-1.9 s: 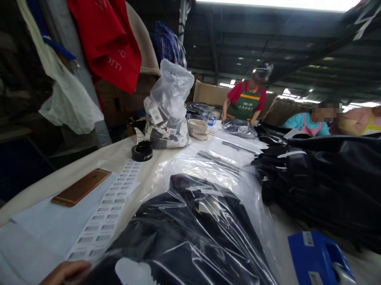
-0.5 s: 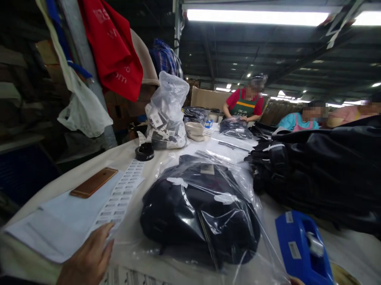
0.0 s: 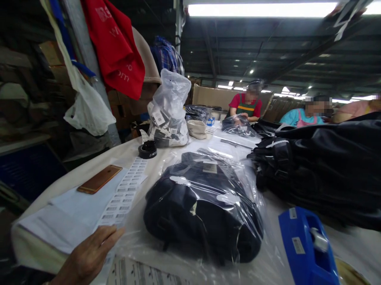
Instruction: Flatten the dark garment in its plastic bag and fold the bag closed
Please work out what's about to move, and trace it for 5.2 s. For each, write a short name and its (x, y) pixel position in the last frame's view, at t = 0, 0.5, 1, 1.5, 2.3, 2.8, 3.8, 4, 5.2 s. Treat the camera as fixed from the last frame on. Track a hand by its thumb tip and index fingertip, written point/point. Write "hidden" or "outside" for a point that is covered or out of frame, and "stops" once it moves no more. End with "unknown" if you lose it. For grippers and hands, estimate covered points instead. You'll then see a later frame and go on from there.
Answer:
dark garment in clear plastic bag: (204, 210) (204, 210) (200, 203) (201, 202) (201, 208) (204, 204) (202, 205) stops
left hand: (104, 244)/(122, 234) (160, 198)/(164, 175) (186, 223)/(188, 193) (187, 235)/(192, 203) unknown

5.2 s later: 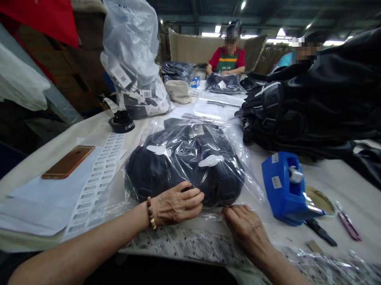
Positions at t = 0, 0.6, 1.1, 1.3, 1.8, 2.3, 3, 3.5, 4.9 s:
left hand: (194, 210)/(202, 208) (190, 210)/(193, 212) (189, 214)/(190, 218) (190, 214)/(191, 217) (192, 205)/(191, 211) (195, 205)/(210, 209) (190, 198)/(209, 201) (189, 197)/(210, 201) (193, 204)/(208, 202)
right hand: (226, 214)/(223, 217) (239, 212)/(239, 219) (252, 238)/(236, 229) (252, 225)/(238, 220) (243, 209)/(246, 218) (242, 202)/(245, 211) (278, 203)/(281, 196) (322, 198)/(310, 203) unknown

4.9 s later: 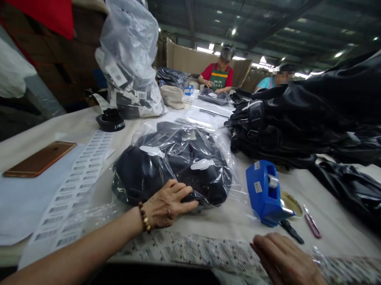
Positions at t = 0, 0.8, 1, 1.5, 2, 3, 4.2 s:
left hand: (183, 205)/(198, 204) (186, 207)/(195, 203) (185, 207)/(195, 203) (185, 207)/(195, 202) (185, 206)/(195, 201) (115, 211)/(126, 207) (117, 209)/(113, 216)

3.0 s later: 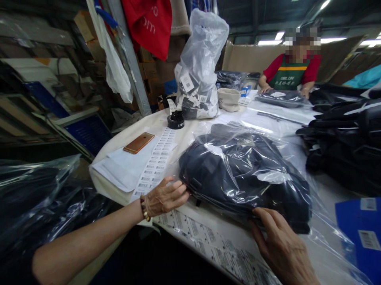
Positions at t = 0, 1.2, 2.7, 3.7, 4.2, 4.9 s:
dark garment in clear plastic bag: (241, 173) (241, 176) hidden (232, 174) (231, 175) (206, 169)
left hand: (181, 195)/(189, 195) (184, 194)/(179, 198) unknown
right hand: (255, 220)/(253, 211) (250, 224)/(253, 210) outside unknown

